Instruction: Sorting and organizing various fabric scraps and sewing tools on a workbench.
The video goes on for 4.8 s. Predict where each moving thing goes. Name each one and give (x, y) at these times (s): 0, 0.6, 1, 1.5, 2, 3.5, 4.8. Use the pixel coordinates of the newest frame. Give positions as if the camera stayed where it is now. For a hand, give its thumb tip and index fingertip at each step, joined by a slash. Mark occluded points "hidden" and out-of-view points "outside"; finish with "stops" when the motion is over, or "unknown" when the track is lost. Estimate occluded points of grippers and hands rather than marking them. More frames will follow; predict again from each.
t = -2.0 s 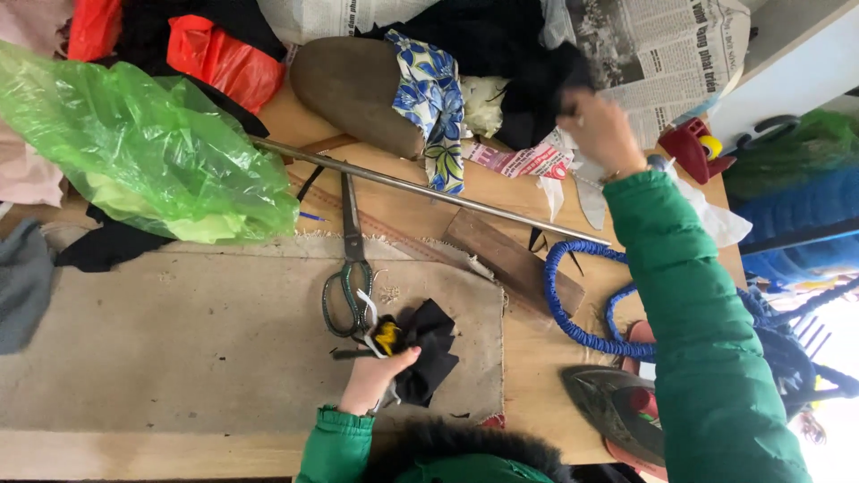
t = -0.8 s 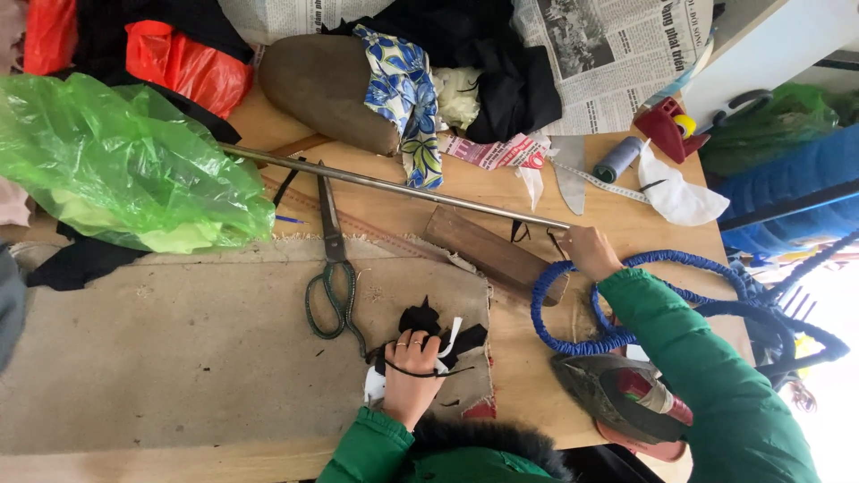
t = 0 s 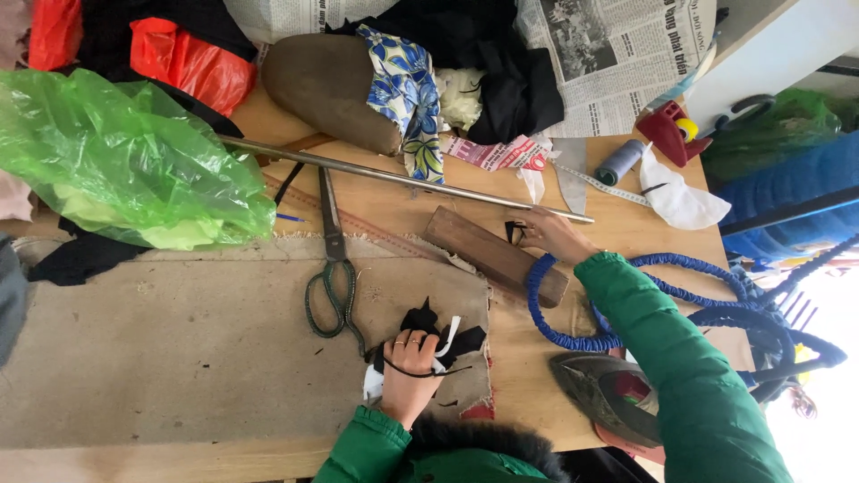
bundle of black, white and yellow scraps: (424, 346) (423, 346) (424, 343) (420, 342) (399, 339) outside outside
small black fabric strip: (514, 231) (568, 203) (652, 188) (590, 206) (502, 231) hidden hidden
left hand: (433, 352)/(434, 345) (437, 354)/(433, 342) (435, 362)/(432, 340) (433, 358)/(431, 339) (412, 342)/(385, 319) outside (103, 482)/(119, 469)
right hand: (523, 241)/(505, 212) (574, 201)/(566, 200) (662, 190)/(663, 189) (652, 198)/(648, 196) (507, 250)/(507, 232) outside (226, 396)/(233, 425)

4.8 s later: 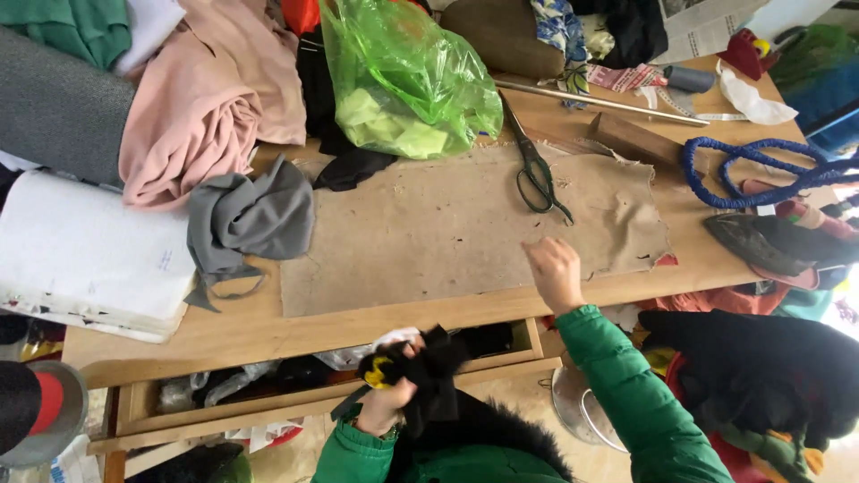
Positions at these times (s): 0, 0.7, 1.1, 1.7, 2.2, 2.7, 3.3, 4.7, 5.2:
bundle of black, white and yellow scraps: (413, 372) (388, 387) (256, 475) (266, 434) (259, 389) (263, 396) stops
wooden drawer: (329, 407) (329, 407) (329, 407) (347, 386) (360, 351) (354, 357) stops
thin blue seam ripper: hidden hidden hidden hidden hidden hidden hidden (517, 147) (436, 250)
left hand: (404, 346)/(415, 334) (388, 386)/(396, 381) outside/(231, 471) (245, 444)/(264, 451) (262, 392)/(242, 425) (348, 407)/(346, 400) (494, 342)/(497, 334) (491, 287)/(489, 275) outside
right hand: (523, 244)/(534, 263) (615, 199)/(628, 182) (529, 240)/(544, 237) (412, 398)/(407, 350) (423, 345)/(430, 327) (444, 357)/(441, 341) (567, 362)/(572, 342) (517, 156)/(517, 160) (441, 264)/(440, 259)

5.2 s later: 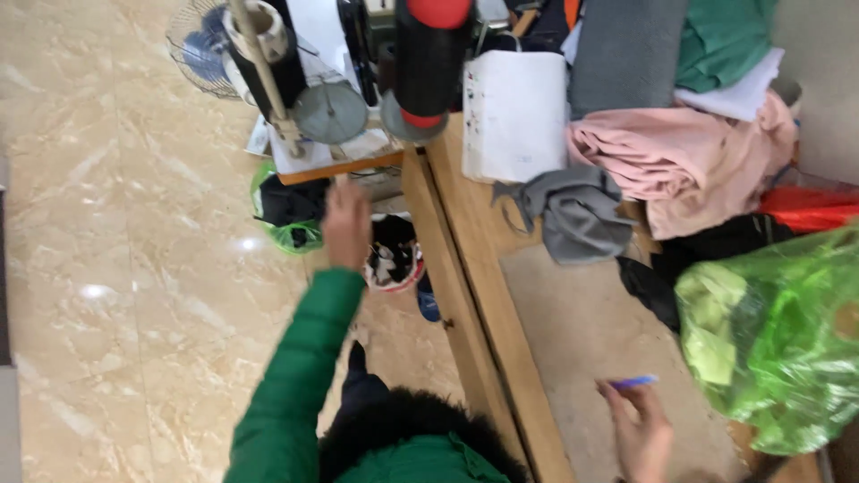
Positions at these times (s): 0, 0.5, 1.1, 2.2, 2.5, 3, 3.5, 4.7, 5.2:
thin blue seam ripper: (634, 382) (410, 269) (386, 232) (410, 194) (409, 194) (379, 175) (313, 112) hidden hidden
left hand: (366, 201)/(367, 191) (298, 124)/(299, 113) (298, 115)/(299, 116) (382, 162)/(387, 165) (380, 153)/(384, 164) (345, 154)/(355, 157) (298, 162)/(302, 160) (477, 300)/(452, 318) unknown
right hand: (603, 390)/(607, 388) (398, 272)/(401, 269) (371, 238)/(375, 236) (392, 178)/(401, 182) (389, 172)/(399, 178) (380, 175)/(386, 175) (320, 136)/(320, 131) outside outside

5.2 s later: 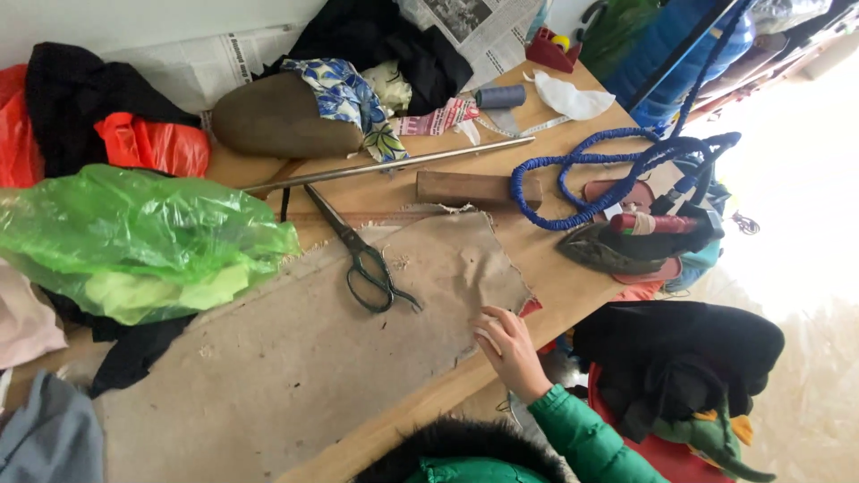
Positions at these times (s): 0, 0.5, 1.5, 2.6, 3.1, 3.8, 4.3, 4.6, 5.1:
grey-blue thread spool: (501, 97) (501, 97) (554, 12) hidden hidden hidden hidden hidden hidden
jagged black fabric piece: (436, 74) (436, 74) (436, 74) (420, 80) (411, 185) (405, 238) stops
black fabric offcut: hidden hidden hidden hidden hidden outside (407, 69) (419, 77) (423, 187)
black fabric band: hidden hidden hidden hidden (420, 19) (420, 19) (365, 96) (413, 24) (427, 324)
right hand: (477, 335)/(471, 323) (540, 183)/(528, 168) (547, 25)/outside (401, 64)/(416, 8) (446, 172)/(417, 162) outside (376, 72)/(378, 76) (456, 40)/(455, 47) (442, 253)/(441, 263)

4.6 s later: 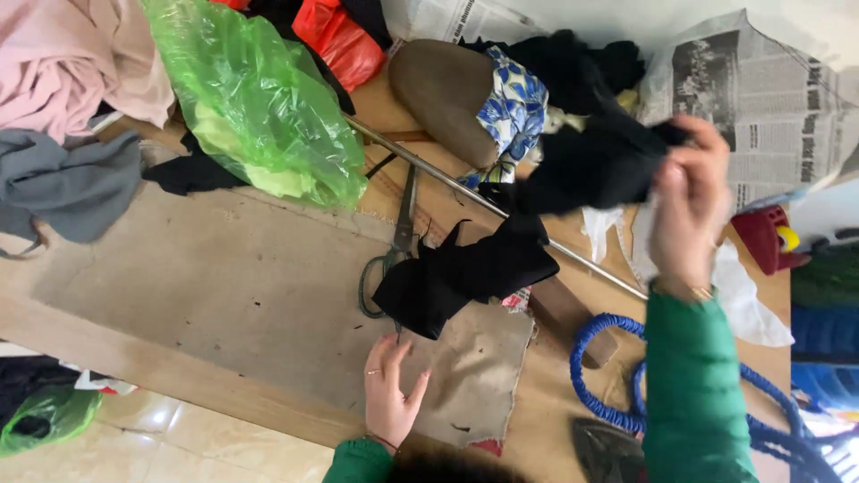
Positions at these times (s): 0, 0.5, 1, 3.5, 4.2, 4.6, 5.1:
grey-blue thread spool: hidden hidden hidden (831, 209) (295, 412) outside outside
black fabric offcut: (597, 164) (497, 270) (490, 320) (490, 320) (490, 320) (490, 320) hidden
black fabric band: (617, 121) (353, 404) (359, 382) (697, 279) (697, 279) hidden hidden
left hand: (428, 372)/(410, 344) (424, 330)/(444, 314) (335, 322)/(350, 314) (351, 366)/(366, 359) (261, 471)/(240, 386) outside/(74, 451) outside
right hand: (661, 167)/(654, 172) (419, 365)/(416, 368) (367, 398)/(375, 411) (818, 200)/(843, 197) (329, 415)/(340, 367) outside (208, 260)/(200, 254)

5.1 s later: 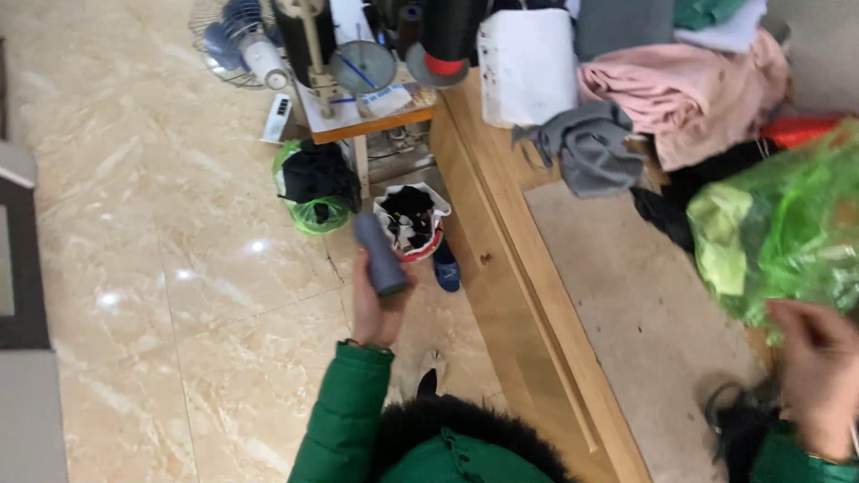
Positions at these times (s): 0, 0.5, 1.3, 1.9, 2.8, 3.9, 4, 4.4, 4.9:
grey-blue thread spool: (380, 254) (379, 227) (107, 171) (21, 31) outside outside outside outside outside
left hand: (364, 251)/(387, 245) (393, 230)/(364, 219) (77, 175)/(107, 165) outside/(15, 35) outside outside outside outside outside
right hand: (768, 308)/(773, 303) (476, 199)/(461, 175) (153, 177)/(155, 179) (55, 34)/(67, 46) outside outside outside outside outside

